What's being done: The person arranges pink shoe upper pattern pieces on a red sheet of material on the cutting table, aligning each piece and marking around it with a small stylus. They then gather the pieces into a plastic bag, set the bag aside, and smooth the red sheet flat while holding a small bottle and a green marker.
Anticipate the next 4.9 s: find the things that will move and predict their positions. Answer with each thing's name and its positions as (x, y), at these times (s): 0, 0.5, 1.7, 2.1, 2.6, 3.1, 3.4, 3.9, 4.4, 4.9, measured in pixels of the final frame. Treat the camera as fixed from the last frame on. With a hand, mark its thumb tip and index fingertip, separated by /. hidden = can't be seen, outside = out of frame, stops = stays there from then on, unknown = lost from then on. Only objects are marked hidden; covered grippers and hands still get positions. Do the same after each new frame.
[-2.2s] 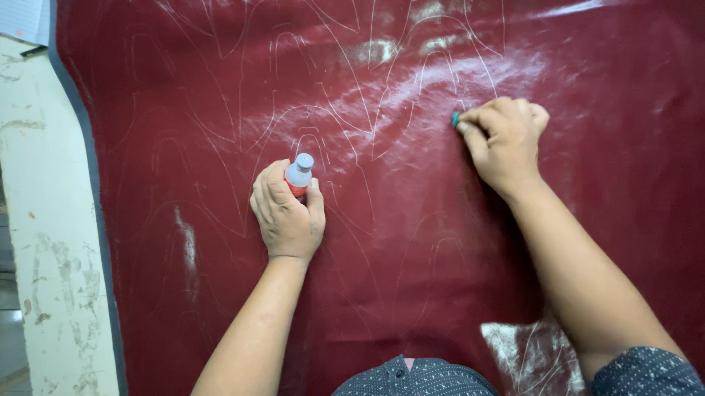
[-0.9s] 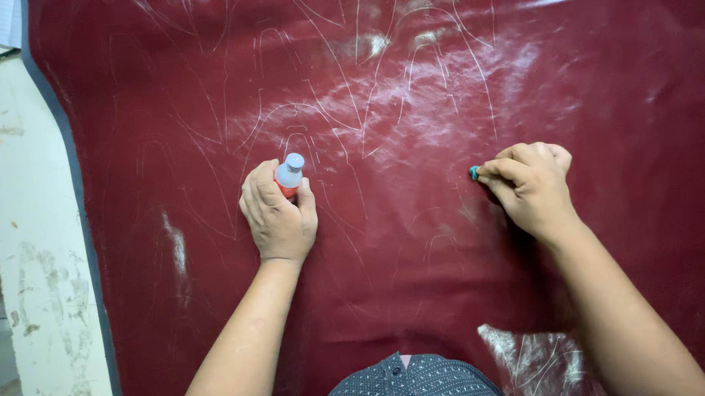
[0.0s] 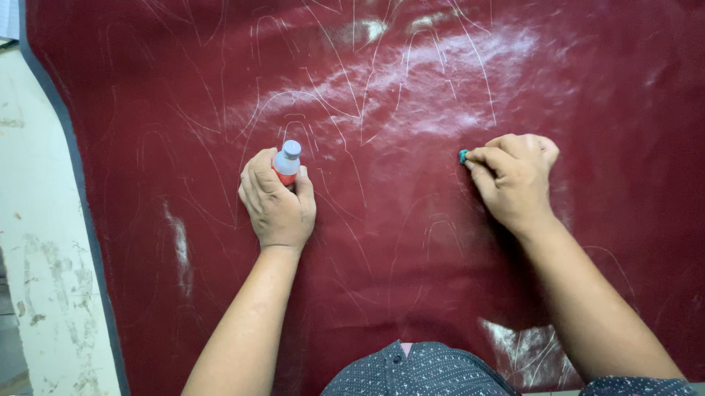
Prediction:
small plastic bottle with red label: (285, 167) (286, 167) (287, 165) (286, 165) (286, 165) (288, 165) (287, 165) (286, 164) (252, 188) (218, 368)
small teal wiping wad: (464, 156) (466, 152) (465, 193) (524, 196) (479, 206) (462, 167) (511, 128) (572, 214) (433, 328) (373, 349)
left hand: (304, 172)/(271, 147) (304, 172)/(271, 148) (305, 171)/(273, 148) (305, 171)/(274, 148) (306, 171)/(276, 148) (305, 170)/(274, 147) (304, 171)/(275, 148) (305, 167)/(275, 146) (286, 185)/(250, 158) (231, 381)/(216, 344)
right hand: (462, 171)/(463, 169) (459, 165)/(461, 164) (470, 199)/(472, 195) (525, 206)/(530, 203) (487, 215)/(490, 210) (479, 173)/(478, 170) (512, 139)/(515, 141) (587, 214)/(591, 211) (438, 333)/(435, 316) (376, 355)/(373, 334)

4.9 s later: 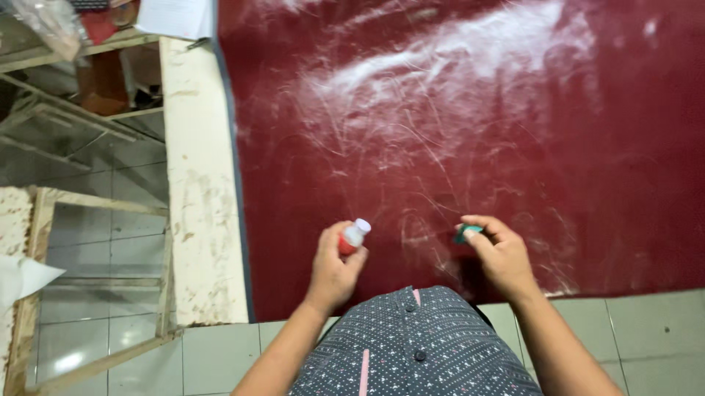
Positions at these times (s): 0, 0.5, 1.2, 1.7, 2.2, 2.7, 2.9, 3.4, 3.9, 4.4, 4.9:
small plastic bottle with red label: (351, 238) (355, 199) (359, 178) (370, 167) (392, 130) (410, 69) (380, 73) (312, 76) stops
small teal wiping wad: (467, 232) (402, 191) (392, 183) (395, 186) (408, 164) (439, 79) (425, 85) (409, 61) (417, 77) (409, 69) (392, 68)
left hand: (362, 246)/(349, 221) (366, 213)/(352, 183) (358, 189)/(362, 161) (361, 178)/(378, 153) (391, 140)/(399, 121) (411, 84)/(411, 53) (388, 84)/(371, 61) (330, 77)/(302, 60) (329, 85)/(302, 68) stops
right hand: (471, 233)/(465, 222) (404, 198)/(397, 188) (397, 185)/(390, 180) (401, 185)/(393, 178) (416, 155)/(406, 150) (442, 83)/(441, 78) (430, 91)/(432, 86) (413, 65)/(414, 61) (425, 77)/(426, 76) (417, 66)/(417, 66) (402, 59)/(402, 61)

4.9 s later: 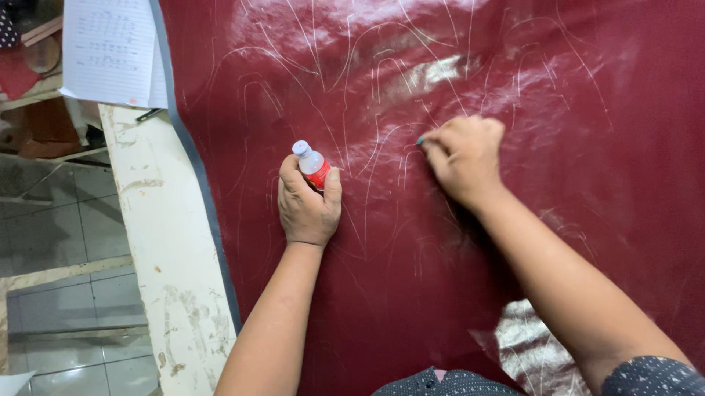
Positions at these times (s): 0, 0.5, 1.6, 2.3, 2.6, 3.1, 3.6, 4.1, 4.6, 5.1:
small plastic bottle with red label: (313, 167) (314, 168) (315, 169) (314, 169) (314, 169) (314, 169) (314, 169) (329, 172) (332, 178) (319, 176)
small teal wiping wad: (421, 142) (404, 136) (367, 178) (358, 228) hidden hidden hidden (372, 167) (363, 190) (422, 158)
left hand: (336, 170)/(297, 153) (336, 172)/(295, 153) (336, 172)/(296, 154) (336, 173)/(296, 154) (336, 173)/(297, 154) (336, 173)/(297, 155) (336, 173)/(297, 155) (335, 181)/(331, 157) (330, 180)/(349, 164) (340, 177)/(310, 157)
right hand: (435, 131)/(434, 133) (418, 125)/(419, 126) (385, 164)/(376, 159) (377, 214)/(367, 208) (379, 233)/(366, 231) (376, 257)/(367, 250) (370, 229)/(363, 225) (383, 173)/(379, 164) (370, 181)/(361, 180) (407, 162)/(407, 155)

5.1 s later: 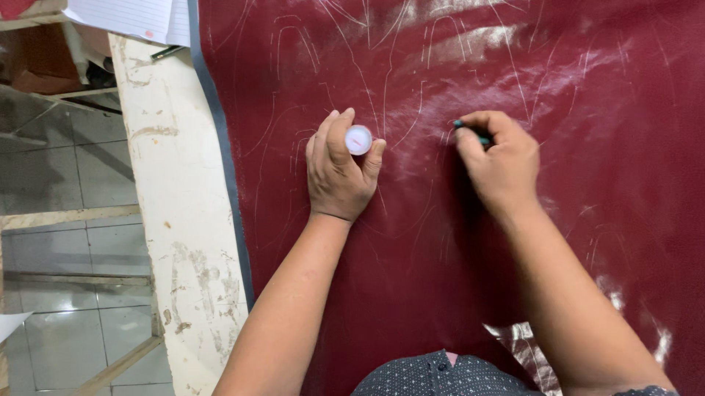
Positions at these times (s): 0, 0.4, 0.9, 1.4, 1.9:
small teal wiping wad: (471, 133) (450, 129) (451, 123) (441, 148) (451, 135)
right hand: (455, 136)/(455, 128) (459, 125)/(457, 123) (455, 119)/(457, 117) (445, 151)/(443, 154) (445, 144)/(448, 147)

